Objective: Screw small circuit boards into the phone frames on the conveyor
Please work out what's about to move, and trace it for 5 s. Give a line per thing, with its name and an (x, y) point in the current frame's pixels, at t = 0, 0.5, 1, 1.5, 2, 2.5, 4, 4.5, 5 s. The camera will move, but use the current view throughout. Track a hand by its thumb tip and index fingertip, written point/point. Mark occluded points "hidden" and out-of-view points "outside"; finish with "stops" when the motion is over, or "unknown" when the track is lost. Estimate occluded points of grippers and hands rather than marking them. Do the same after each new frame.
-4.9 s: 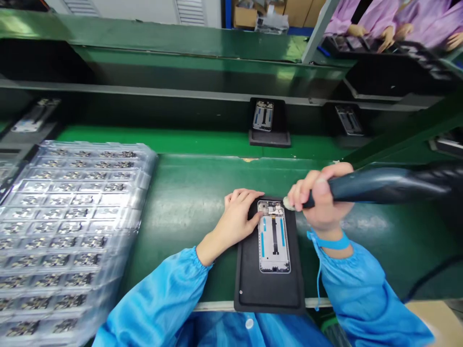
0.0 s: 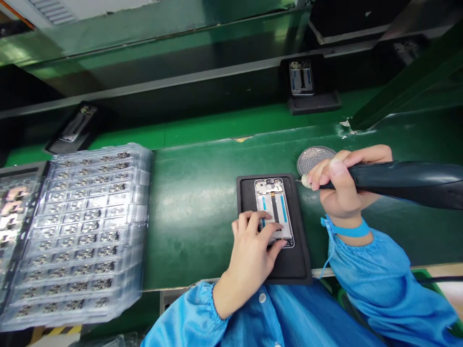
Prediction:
black electric screwdriver: hidden (408, 174) (446, 137) (446, 138) (434, 144) (345, 183) hidden hidden hidden
black tray with phone frame: (75, 128) (75, 128) (75, 128) (75, 128) (75, 128) (75, 128) (75, 128) (122, 108) (158, 114)
small circuit board: (284, 242) (283, 242) (273, 206) (273, 206) (273, 206) (273, 206) hidden hidden hidden
left hand: (277, 238)/(280, 230) (276, 234)/(277, 231) (270, 214)/(268, 193) (271, 202)/(268, 185) (268, 201)/(271, 185) (271, 204)/(273, 189) (187, 123)/(176, 109) (159, 133)/(149, 127) (178, 134)/(175, 126)

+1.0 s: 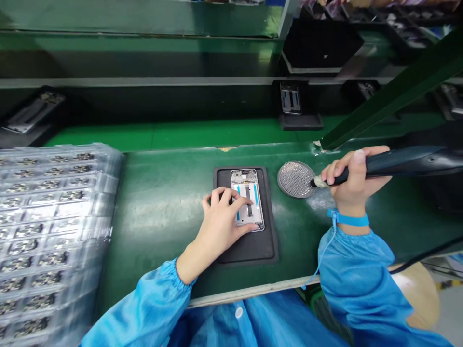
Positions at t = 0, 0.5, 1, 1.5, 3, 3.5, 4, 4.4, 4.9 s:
black electric screwdriver: (391, 164) (391, 164) (384, 169) (322, 201) hidden hidden hidden (380, 172) (372, 169)
black tray with phone frame: (31, 118) (31, 118) (31, 118) (31, 118) (31, 118) (92, 105) (137, 117) (208, 178) (235, 227)
left hand: (251, 226)/(250, 205) (253, 213)/(251, 196) (250, 213)/(253, 196) (253, 215)/(255, 200) (170, 128)/(158, 113) (135, 136)/(123, 128) (158, 139)/(155, 130) (200, 227)/(217, 220) (210, 190)/(214, 176)
right hand: (353, 152)/(359, 159) (354, 152)/(358, 160) (351, 155)/(359, 163) (280, 209)/(284, 203) unknown

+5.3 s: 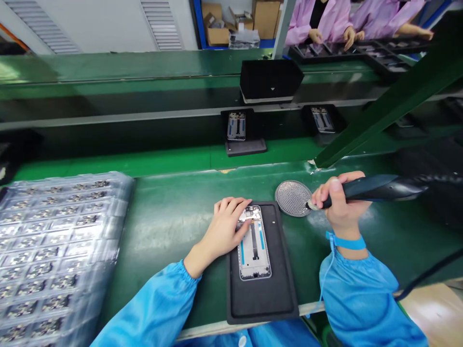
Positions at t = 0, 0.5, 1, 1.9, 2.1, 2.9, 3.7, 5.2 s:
black electric screwdriver: (365, 190) (370, 194) (373, 194) (378, 193) (375, 193) (368, 192) (288, 191) (334, 220)
black tray with phone frame: (259, 258) (244, 260) stops
left hand: (245, 220)/(251, 203) (237, 213)/(242, 202) (239, 214)/(244, 202) (240, 213)/(244, 202) (240, 213)/(244, 202) (241, 216)/(246, 202) (247, 217)/(249, 204) unknown
right hand: (330, 181)/(338, 185) (331, 184)/(342, 189) (333, 184)/(346, 189) (338, 183)/(349, 188) (339, 182)/(349, 187) (325, 180)/(336, 184) (249, 193)/(263, 192) (295, 204)/(308, 201)

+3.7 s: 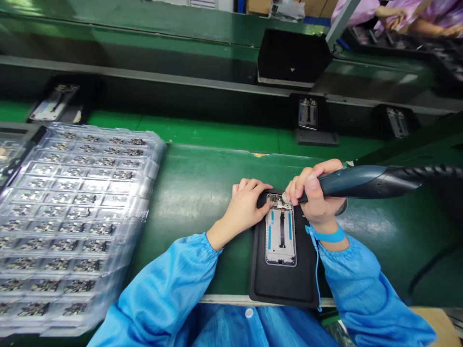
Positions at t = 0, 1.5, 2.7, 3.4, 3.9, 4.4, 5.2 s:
black electric screwdriver: (354, 183) (381, 223) (352, 253) (362, 204) (395, 224) (399, 222) (449, 207)
small circuit board: hidden hidden (314, 275) (269, 230) (288, 236) (294, 231) (297, 221)
right hand: (305, 177)/(313, 180) (342, 198)/(348, 199) (305, 223)/(313, 228) (322, 189)/(327, 194) (344, 200)/(348, 206) (344, 197)/(349, 204) (403, 184)/(407, 192)

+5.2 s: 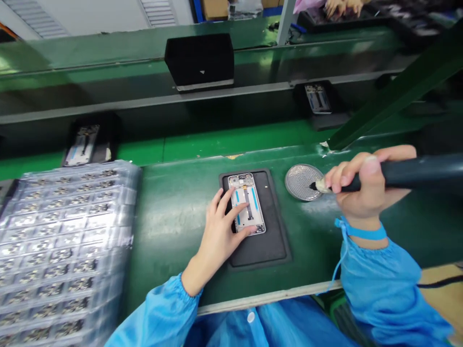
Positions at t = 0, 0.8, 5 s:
left hand: (250, 225)/(249, 205) (258, 218)/(257, 197) unknown
right hand: (356, 161)/(367, 166) (349, 167)/(357, 174) unknown

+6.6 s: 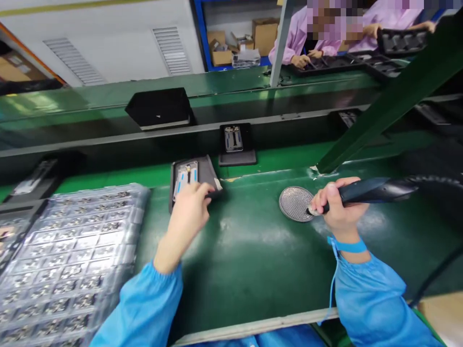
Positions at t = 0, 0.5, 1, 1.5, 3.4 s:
black electric screwdriver: (362, 192) (363, 195) (374, 202) (284, 192) (320, 211)
black tray with phone frame and taped corner: (192, 183) (245, 235) (253, 243) (231, 253) (231, 253)
left hand: (203, 198)/(212, 195) (241, 236)/(250, 227) (243, 224)/(242, 215) (249, 226)/(254, 219) (99, 283)/(91, 293)
right hand: (324, 186)/(335, 189) (324, 189)/(335, 193) (330, 196)/(343, 198) (248, 198)/(262, 194) (287, 206)/(307, 203)

